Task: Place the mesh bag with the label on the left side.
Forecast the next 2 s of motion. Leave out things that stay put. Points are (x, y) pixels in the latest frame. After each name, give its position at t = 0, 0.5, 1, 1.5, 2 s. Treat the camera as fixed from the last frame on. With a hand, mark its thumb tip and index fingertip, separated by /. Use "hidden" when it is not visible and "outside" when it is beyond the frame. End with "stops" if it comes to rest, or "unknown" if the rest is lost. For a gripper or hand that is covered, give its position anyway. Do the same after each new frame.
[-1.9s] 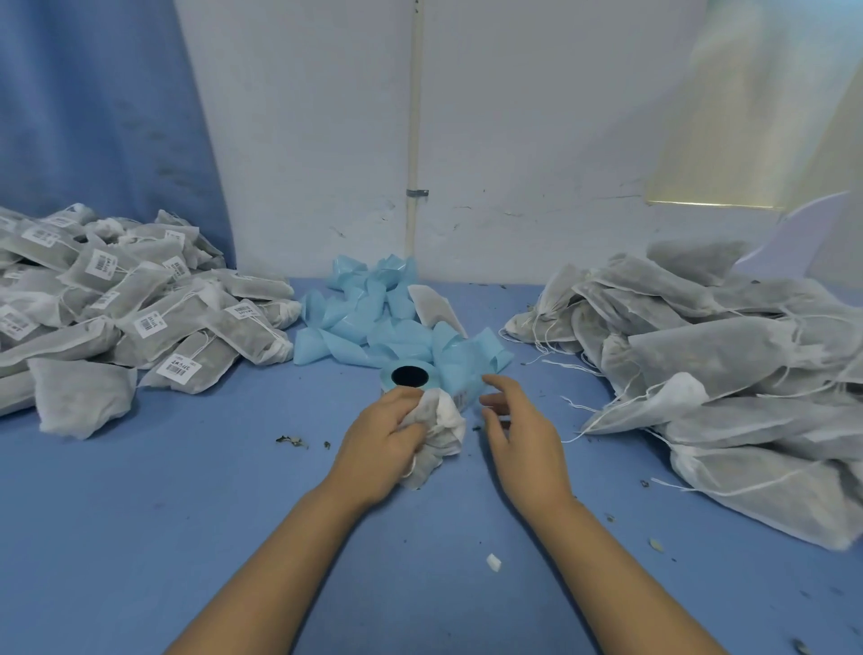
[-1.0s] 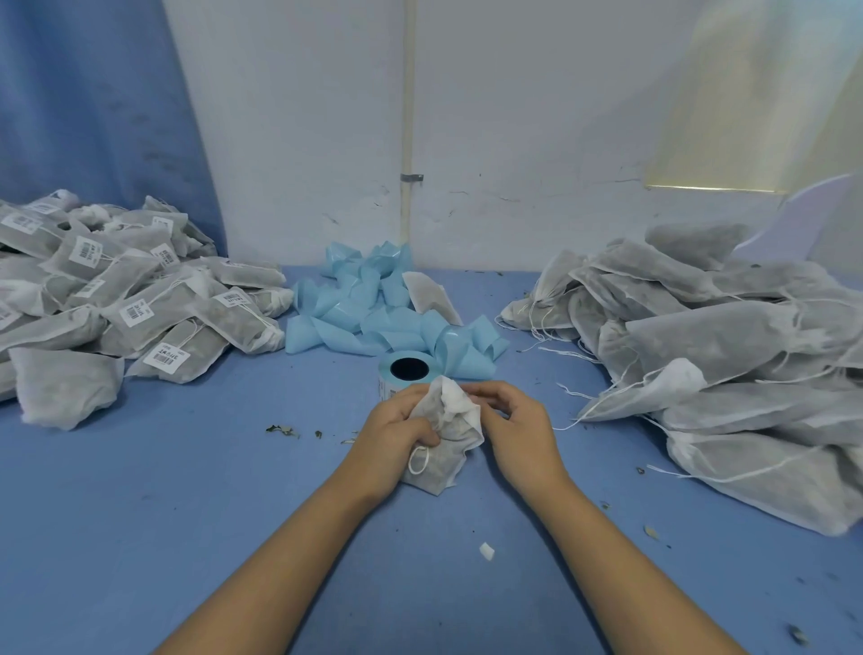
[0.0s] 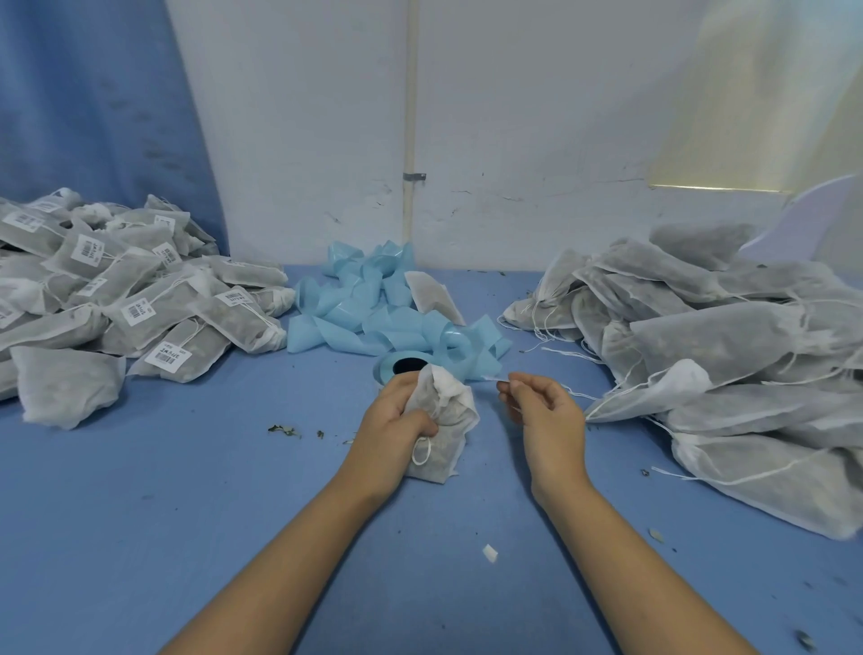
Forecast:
white mesh drawstring bag: (440, 424) (435, 408) (398, 352) (417, 347) (446, 350)
white barcode label: (503, 382) (502, 369) (444, 369) (439, 389) (456, 395)
left hand: (433, 427)/(451, 383) (438, 405)/(440, 374) (413, 347)/(392, 331) (426, 343)/(413, 323) (460, 357)/(452, 349)
right hand: (513, 383)/(509, 377) (504, 382)/(504, 377) (437, 380)/(435, 382) (436, 383)/(432, 405) (450, 388)/(464, 368)

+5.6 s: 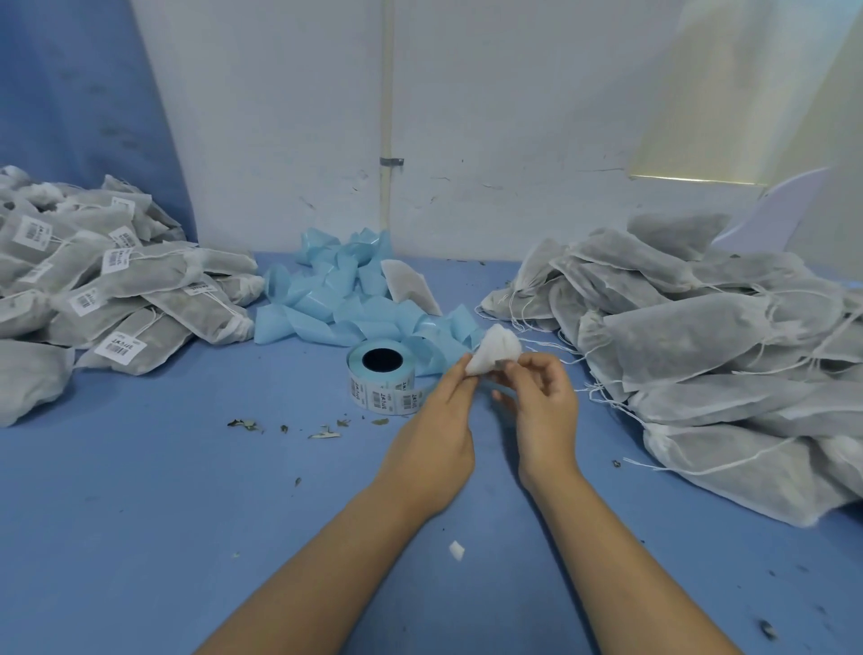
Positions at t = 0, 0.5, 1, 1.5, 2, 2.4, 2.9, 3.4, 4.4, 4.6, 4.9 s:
white mesh drawstring bag: hidden (487, 348) (485, 352) (487, 363) (466, 338) (485, 347) (486, 345) (492, 351) (455, 354) (437, 340) (444, 342)

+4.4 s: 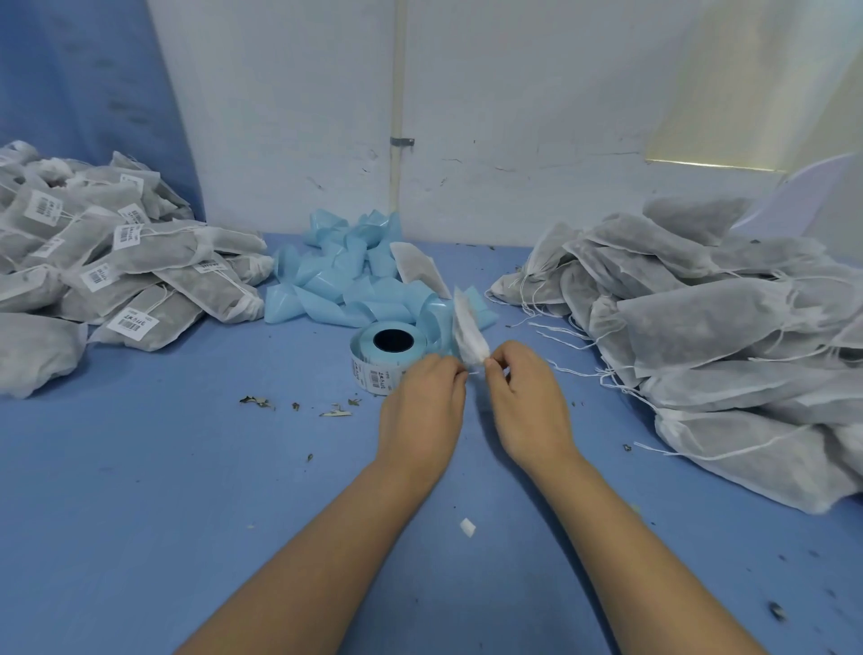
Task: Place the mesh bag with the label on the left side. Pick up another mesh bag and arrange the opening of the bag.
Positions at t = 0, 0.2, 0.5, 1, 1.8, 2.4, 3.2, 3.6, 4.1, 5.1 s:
white mesh drawstring bag: (469, 334) (452, 319) (461, 320) (472, 337) (472, 346) (466, 332) (465, 335) (464, 337) (468, 335) (469, 316)
left hand: (458, 362)/(458, 370) (466, 355)/(467, 344) (457, 356)/(467, 363) (476, 360)/(476, 368) (455, 349)/(461, 356) (463, 353)/(476, 360) (463, 353)/(472, 361) (467, 354)/(476, 358) (468, 388)/(480, 368) (427, 302)/(425, 278)
right hand: (494, 359)/(491, 375) (487, 366)/(471, 347) (487, 370)/(469, 331) (496, 353)/(491, 337) (465, 362)/(459, 362) (470, 363)/(475, 367) (495, 349)/(491, 351) (507, 345)/(503, 343) (519, 343)/(515, 345) (484, 344)/(491, 348)

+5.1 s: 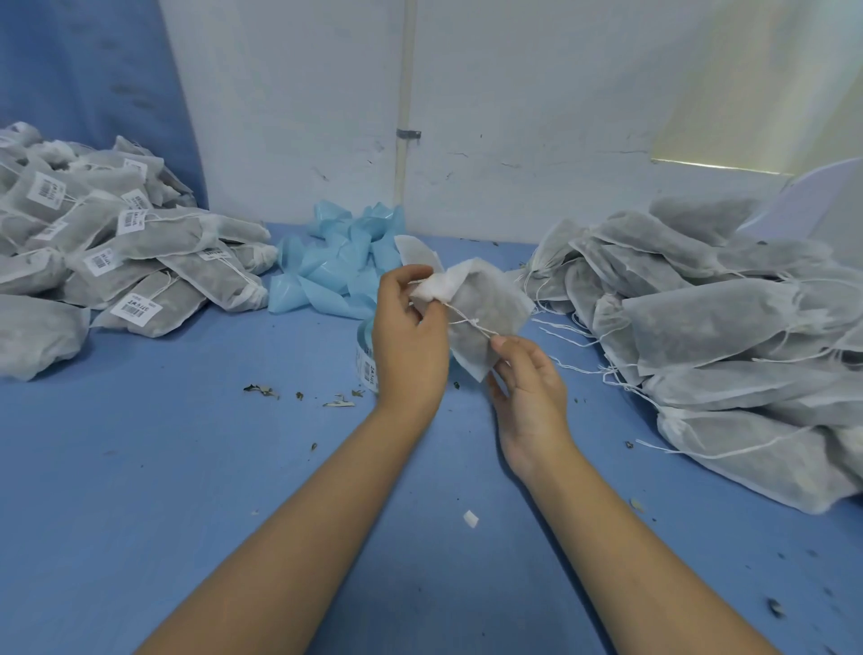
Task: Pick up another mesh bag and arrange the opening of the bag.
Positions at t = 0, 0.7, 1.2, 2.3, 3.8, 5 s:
white mesh drawstring bag: (476, 309) (465, 319) (429, 298) (400, 378) (423, 402) (415, 329)
white barcode label: hidden hidden hidden (444, 370) hidden (478, 345)
blue roll of barcode labels: (368, 351) (368, 351) (368, 351) (385, 331) (333, 338) (333, 338)
left hand: (434, 295)/(433, 270) (486, 326)/(435, 291) (442, 296)/(438, 289) (366, 358)/(388, 362) (416, 387)/(455, 368) (418, 337)/(414, 308)
right hand: (489, 339)/(497, 342) (488, 341)/(491, 346) (452, 378)/(460, 342) (466, 362)/(467, 370) (456, 362)/(451, 354) (495, 349)/(500, 330)

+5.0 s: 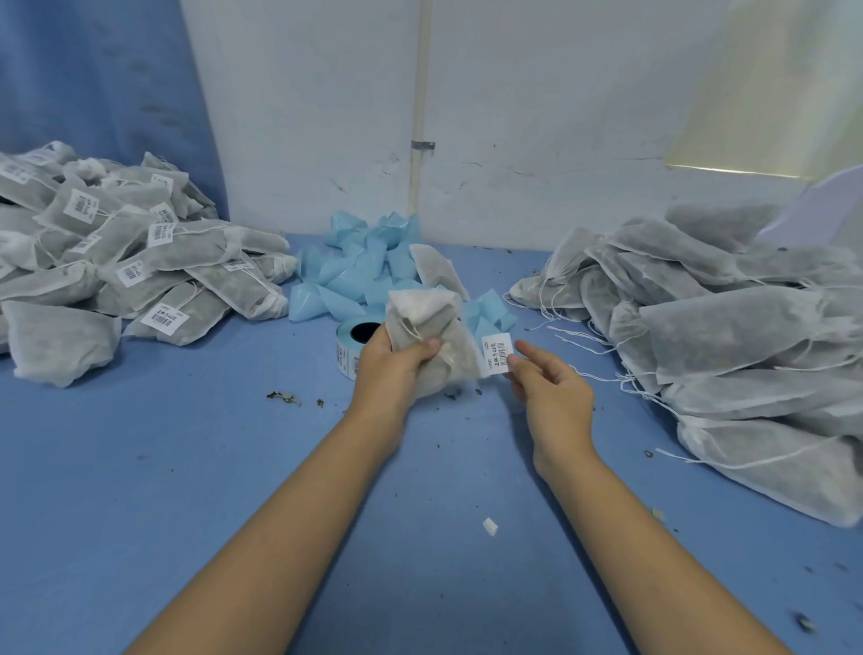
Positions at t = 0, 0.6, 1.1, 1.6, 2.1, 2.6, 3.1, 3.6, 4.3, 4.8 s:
white mesh drawstring bag: (434, 338) (427, 315) (434, 313) (450, 331) (480, 316) (162, 225) stops
white mesh drawstring bag: (724, 328) (724, 328) (724, 328) (724, 328) (724, 328) (724, 328) (724, 328) (729, 326) (640, 284) (497, 318)
white barcode label: (496, 354) (470, 337) (457, 354) (457, 365) (473, 347) (302, 299) (98, 242) stops
left hand: (436, 345)/(432, 317) (441, 322)/(429, 312) (447, 310)/(443, 311) (459, 313)/(456, 328) (465, 339)/(471, 342) (386, 287)/(356, 278) (486, 346)/(507, 344) (579, 357)/(602, 355) (551, 334)/(532, 315) (461, 340)/(464, 333)
right hand: (512, 357)/(516, 338) (473, 338)/(472, 334) (459, 350)/(458, 358) (459, 361)/(465, 344) (488, 339)/(488, 335) (483, 357)/(486, 351) (541, 358)/(539, 346) (659, 326)/(630, 328) (579, 319)/(575, 322) (482, 356)/(533, 326)

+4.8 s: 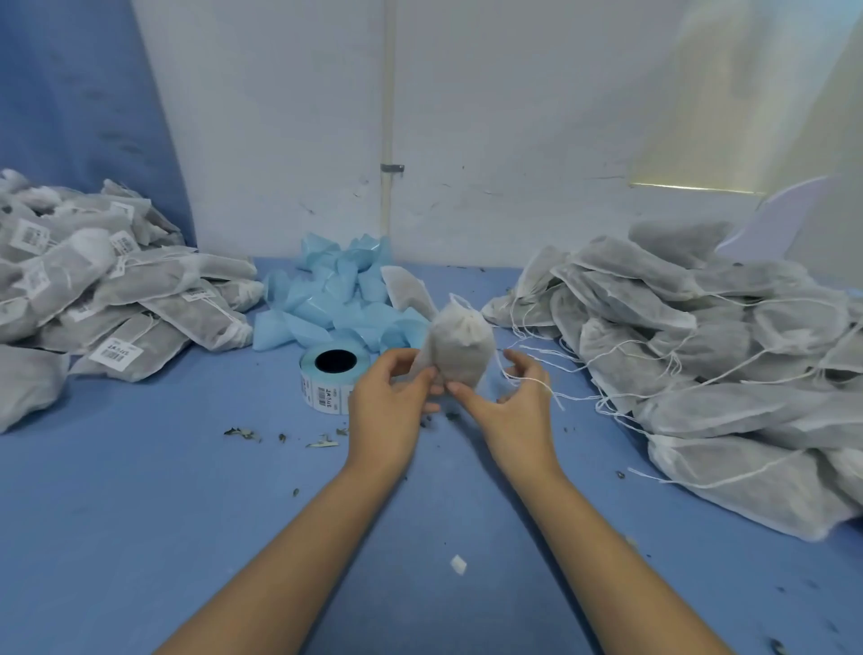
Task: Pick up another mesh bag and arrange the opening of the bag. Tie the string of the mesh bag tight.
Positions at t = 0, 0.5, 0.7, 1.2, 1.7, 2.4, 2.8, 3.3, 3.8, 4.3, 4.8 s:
white mesh drawstring bag: (456, 347) (470, 358) (444, 372) (452, 379) (445, 368) (453, 355) (458, 360) (464, 361) (449, 356) (437, 338) (440, 378)
left hand: (428, 366)/(430, 358) (431, 364)/(448, 398) (417, 356)/(450, 406) (441, 388)/(455, 404) (422, 372)/(434, 377) (439, 393)/(451, 364) (450, 414)/(474, 380) (446, 397)/(450, 408) (442, 389)/(438, 393) (431, 367)/(446, 359) (446, 381)/(454, 392)
right hand: (450, 381)/(502, 348) (478, 394)/(481, 344) (468, 407)/(456, 353) (479, 385)/(469, 373) (445, 431)/(452, 438) (453, 380)/(444, 385) (470, 379)/(466, 377) (483, 376)/(473, 375) (473, 380)/(469, 396) (452, 406)/(446, 339) (471, 380)/(453, 355)

